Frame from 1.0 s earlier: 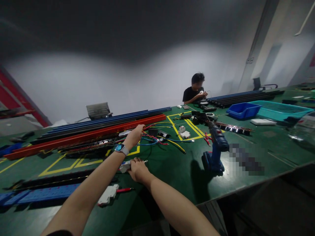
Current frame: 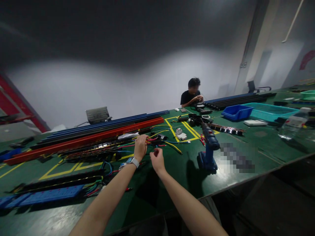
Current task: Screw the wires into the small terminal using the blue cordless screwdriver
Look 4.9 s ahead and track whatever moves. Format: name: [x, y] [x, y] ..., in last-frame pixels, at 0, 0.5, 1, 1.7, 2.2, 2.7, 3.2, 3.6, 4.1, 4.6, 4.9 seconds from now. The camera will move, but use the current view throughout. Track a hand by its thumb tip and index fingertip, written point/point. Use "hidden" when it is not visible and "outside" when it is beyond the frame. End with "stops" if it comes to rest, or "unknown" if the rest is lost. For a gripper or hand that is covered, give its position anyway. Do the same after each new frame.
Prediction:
blue cordless screwdriver: [209, 149] [209, 149] [209, 149] [209, 149] [209, 149] [209, 149] [209, 149] [209, 149] [209, 149] [205, 147] [191, 157]
small white terminal breaker: [179, 131] [179, 131] [179, 131] [177, 132] [169, 138] [171, 148] [171, 154] [171, 153] [170, 150] stops
long socket strip assembly with colored wires: [103, 153] [101, 161] [103, 162] [101, 159] [99, 161] [99, 161] [100, 162] [100, 163] [101, 162] [100, 163] [99, 165]
left hand: [145, 143]/[150, 136] [155, 147]/[158, 139] [163, 152]/[164, 147] [166, 154]/[166, 154] [164, 151]/[164, 153] [165, 152]/[166, 152] [166, 156]/[167, 156] [169, 157]/[169, 151] [165, 152]/[166, 151] stops
right hand: [151, 152]/[152, 148] [159, 142]/[158, 143] unknown

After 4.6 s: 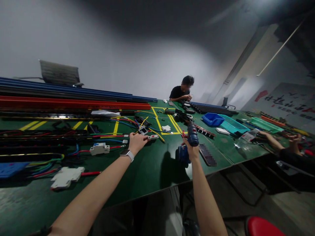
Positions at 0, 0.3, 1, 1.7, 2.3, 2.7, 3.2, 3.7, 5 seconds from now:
blue cordless screwdriver: [190, 143] [176, 150] [169, 159] [170, 161] stops
long socket strip assembly with colored wires: [64, 139] [62, 140] [57, 142] [55, 139] stops
right hand: [184, 139]/[184, 137] [172, 145]/[171, 145] [163, 156]/[164, 154] [163, 158]/[163, 156] stops

